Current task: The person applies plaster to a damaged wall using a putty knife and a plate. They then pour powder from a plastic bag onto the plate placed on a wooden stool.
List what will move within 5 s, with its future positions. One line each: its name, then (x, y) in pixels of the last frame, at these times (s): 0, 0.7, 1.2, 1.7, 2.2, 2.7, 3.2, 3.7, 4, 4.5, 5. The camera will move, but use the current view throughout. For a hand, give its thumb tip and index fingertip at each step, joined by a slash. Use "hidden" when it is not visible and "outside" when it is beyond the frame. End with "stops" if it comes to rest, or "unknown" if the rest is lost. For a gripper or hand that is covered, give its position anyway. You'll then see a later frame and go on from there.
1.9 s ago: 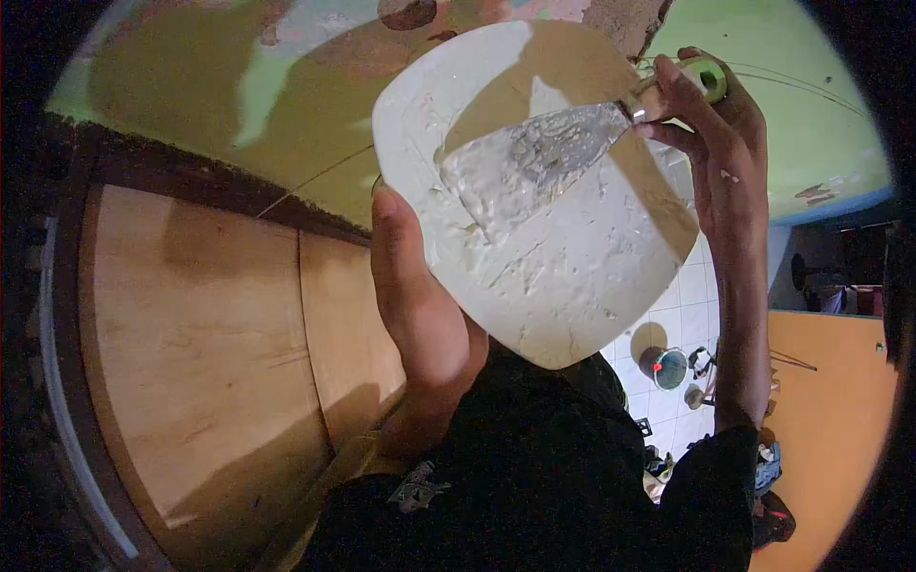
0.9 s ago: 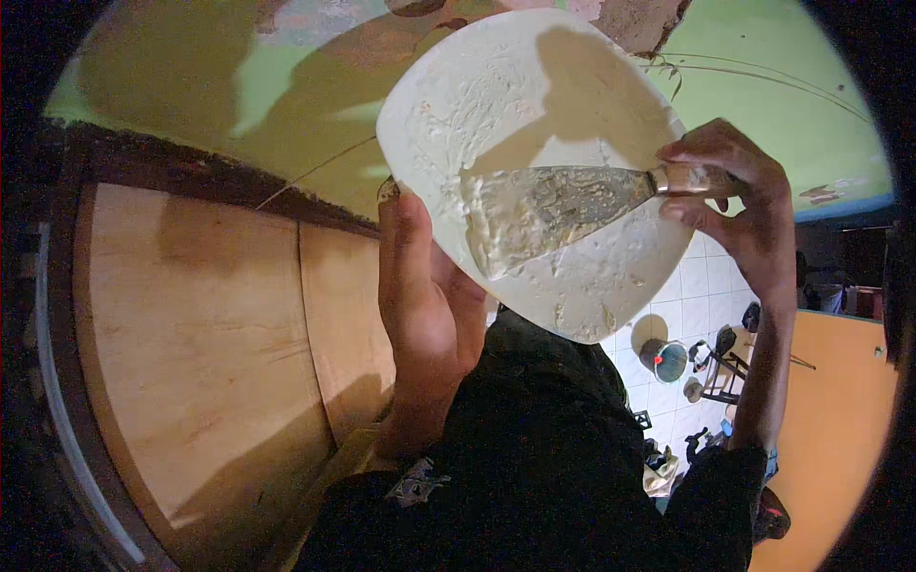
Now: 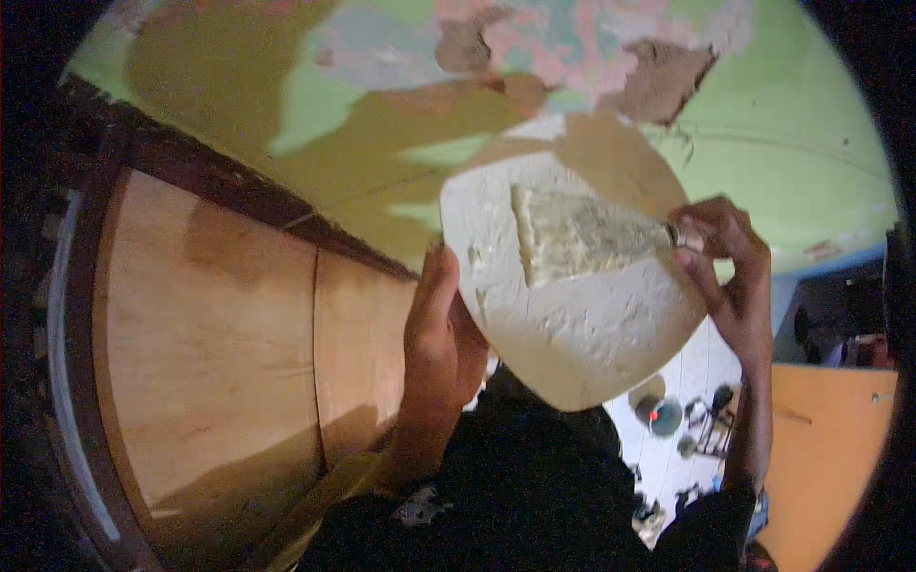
white rounded square plate: (577, 262) (380, 214) (351, 244) (359, 233) (354, 225) (321, 199) (318, 233) (349, 254) (365, 253) (379, 257) (383, 256)
putty knife with green handle: (623, 236) outside outside outside outside outside outside outside hidden outside outside
left hand: (444, 251)/(480, 214) (284, 279)/(305, 247) (276, 306)/(291, 277) (277, 294)/(296, 263) (262, 291)/(284, 257) (228, 286)/(254, 239) (228, 314)/(252, 269) (262, 322)/(288, 281) (272, 317)/(297, 279) (288, 313)/(314, 279) (291, 314)/(316, 284)
right hand: (677, 255)/(684, 218) outside outside outside outside outside outside outside unknown

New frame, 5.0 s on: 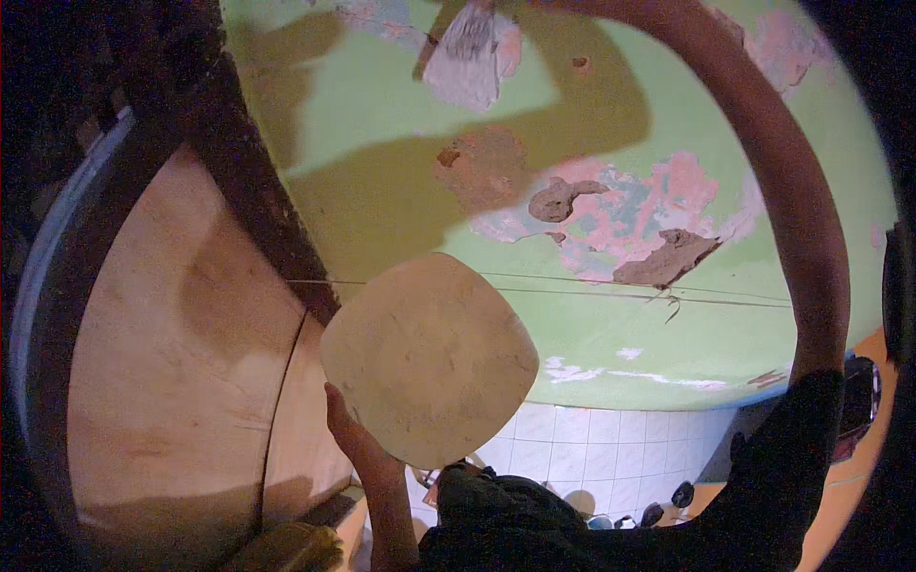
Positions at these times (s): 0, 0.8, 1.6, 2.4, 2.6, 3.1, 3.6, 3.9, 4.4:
white rounded square plate: (429, 359) (426, 367) (431, 373) (448, 374) (437, 378) (435, 376) (435, 351) (501, 350) (582, 351)
putty knife with green handle: (474, 26) (491, 7) (530, 10) (519, 10) (481, 18) (481, 39) (607, 252) (640, 357) (673, 412)
left hand: (327, 389)/(348, 364) (326, 393)/(348, 366) (330, 397)/(356, 371) (344, 391)/(367, 367) (341, 398)/(362, 375) (335, 403)/(358, 375) (315, 368)/(340, 342) (378, 356)/(407, 334) (480, 356)/(494, 324)

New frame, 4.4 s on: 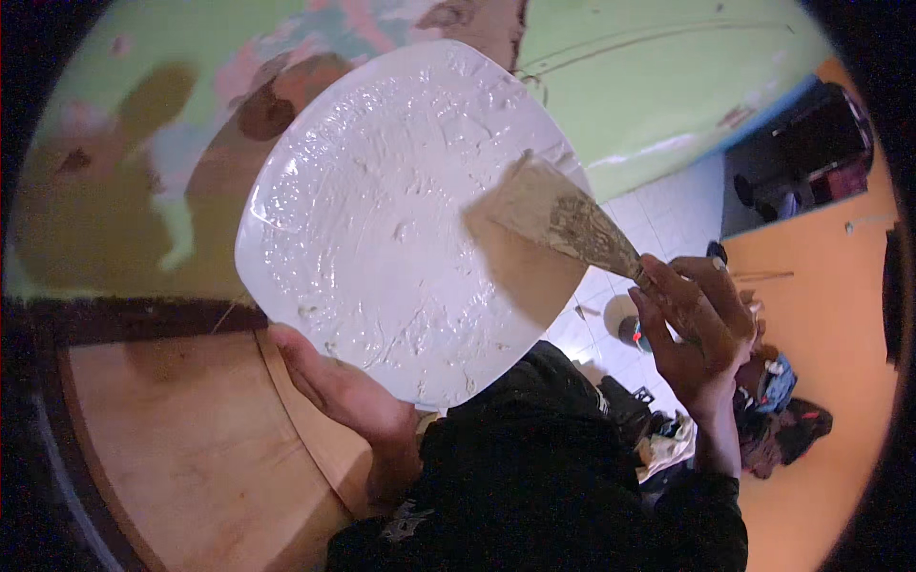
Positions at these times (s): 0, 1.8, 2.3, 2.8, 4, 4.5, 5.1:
white rounded square plate: (412, 226) (412, 315) (437, 331) (458, 352) (465, 323) (437, 249) (411, 256)
putty knife with green handle: (594, 236) (582, 258) (512, 304) (512, 328) (559, 350) (553, 364) (548, 362)
left hand: (269, 336)/(293, 273) (251, 326)/(289, 289) (276, 327)/(326, 283) (289, 331)/(362, 281) (352, 346)/(363, 283) (382, 374)/(380, 324) (280, 328)/(335, 266)
right hand: (643, 301)/(647, 266) (663, 279)/(649, 247) (600, 331)/(583, 297) (589, 369)/(582, 340) (619, 401)/(631, 358) (626, 411)/(619, 377) (624, 405)/(612, 377)

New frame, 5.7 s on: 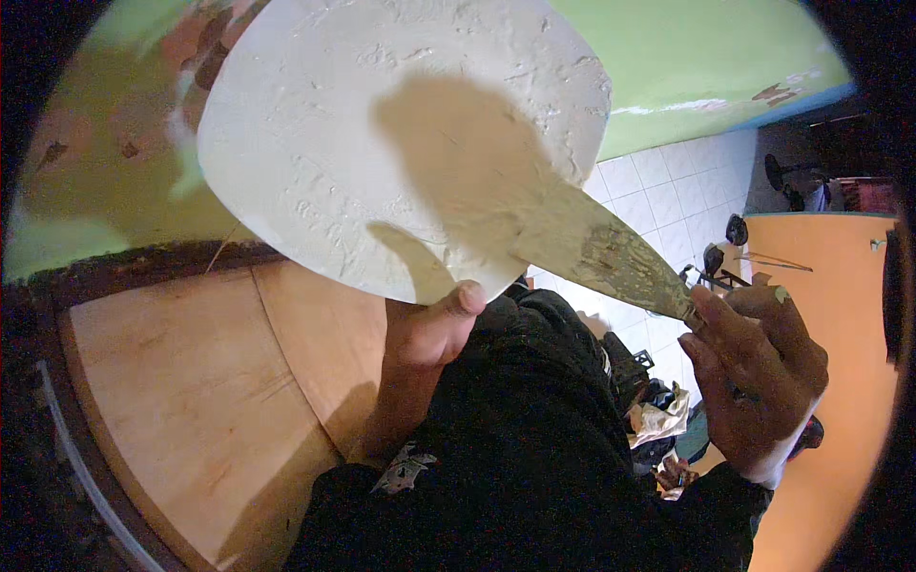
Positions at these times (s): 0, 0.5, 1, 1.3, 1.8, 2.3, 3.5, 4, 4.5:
white rounded square plate: (406, 129) (387, 143) (397, 144) (383, 149) (400, 164) (394, 160) (461, 193) (480, 213) (478, 220)
putty knife with green handle: (633, 270) (612, 259) (575, 227) (566, 212) (547, 162) (617, 175) (746, 92) (722, 38) (651, 63)
left hand: (463, 299)/(417, 202) (492, 326)/(473, 294) (480, 353)/(454, 299) (478, 363)/(454, 305) (511, 382)/(506, 350) (475, 386)/(467, 316) (329, 352)/(342, 300) (265, 411)/(259, 354) (305, 350)/(321, 275)
right hand: (708, 343)/(711, 291) (672, 327)/(681, 289) (626, 298)/(647, 261) (620, 293)/(640, 249) (605, 244)/(626, 198) (664, 250)/(690, 211) (826, 138)/(818, 99) unknown

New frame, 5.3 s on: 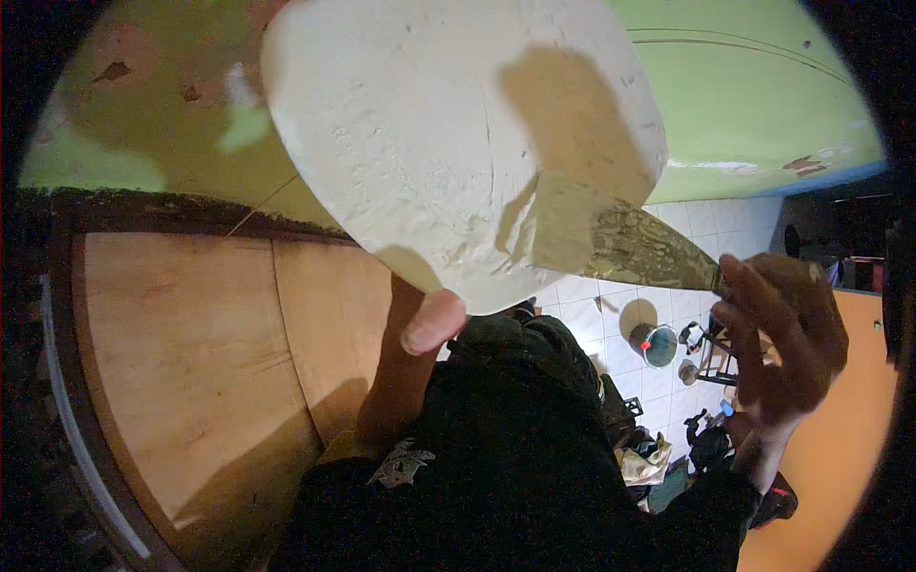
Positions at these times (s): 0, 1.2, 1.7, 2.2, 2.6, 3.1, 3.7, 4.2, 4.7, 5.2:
white rounded square plate: (465, 132) (433, 152) (430, 139) (503, 159) (494, 192) (524, 218) (396, 218) (344, 251) stops
putty knife with green handle: (658, 253) (583, 260) (587, 283) (581, 209) (619, 206) (542, 204) (416, 60) (182, 5) outside outside
left hand: (414, 301)/(453, 266) (490, 324)/(525, 260) (502, 333)/(504, 242) (554, 402)/(577, 295) (339, 306)/(429, 204) (341, 273)/(431, 217) (305, 300)/(356, 251) (287, 329)/(321, 290) (281, 325)/(310, 286) (286, 319)/(319, 281)
right hand: (736, 303)/(736, 261) (643, 332)/(669, 301) (646, 353)/(659, 319) (644, 286)/(665, 250) (692, 256)/(700, 220) (611, 252)/(615, 210) (509, 90)/(509, 50) outside outside unknown

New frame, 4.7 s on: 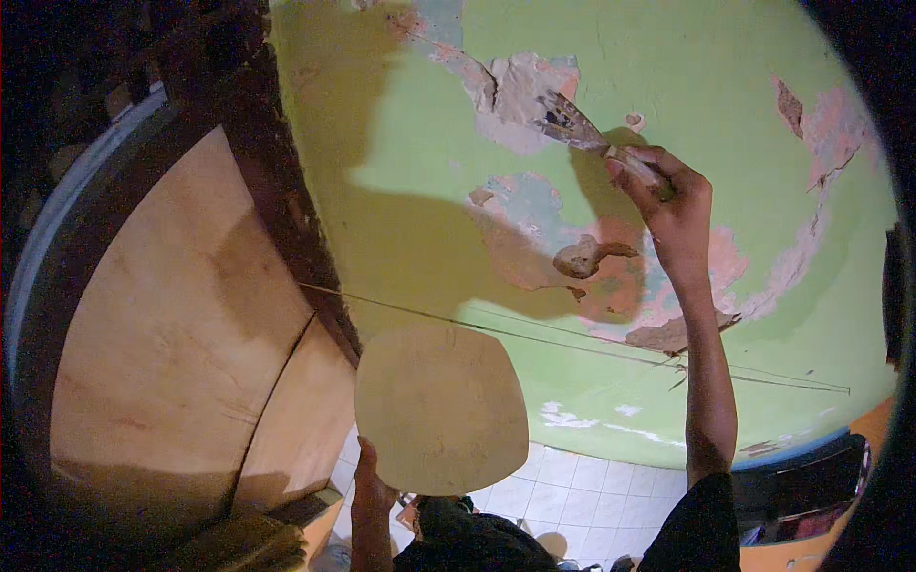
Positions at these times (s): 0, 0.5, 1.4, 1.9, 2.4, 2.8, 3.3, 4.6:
white rounded square plate: (441, 410) (450, 412) (399, 432) (380, 432) (382, 433) (376, 435) stops
putty knife with green handle: (578, 130) (622, 129) (510, 32) (494, 46) (486, 39) (505, 64) (506, 55) (522, 26)
left hand: (356, 436)/(387, 414) (368, 436)/(398, 417) (323, 464)/(344, 436) (298, 467)/(324, 436) (300, 465)/(325, 435) (298, 469)/(320, 441) (294, 476)/(317, 446) (298, 472)/(325, 446)
right hand: (617, 170)/(627, 155) (671, 178)/(678, 164) outside outside outside outside outside outside

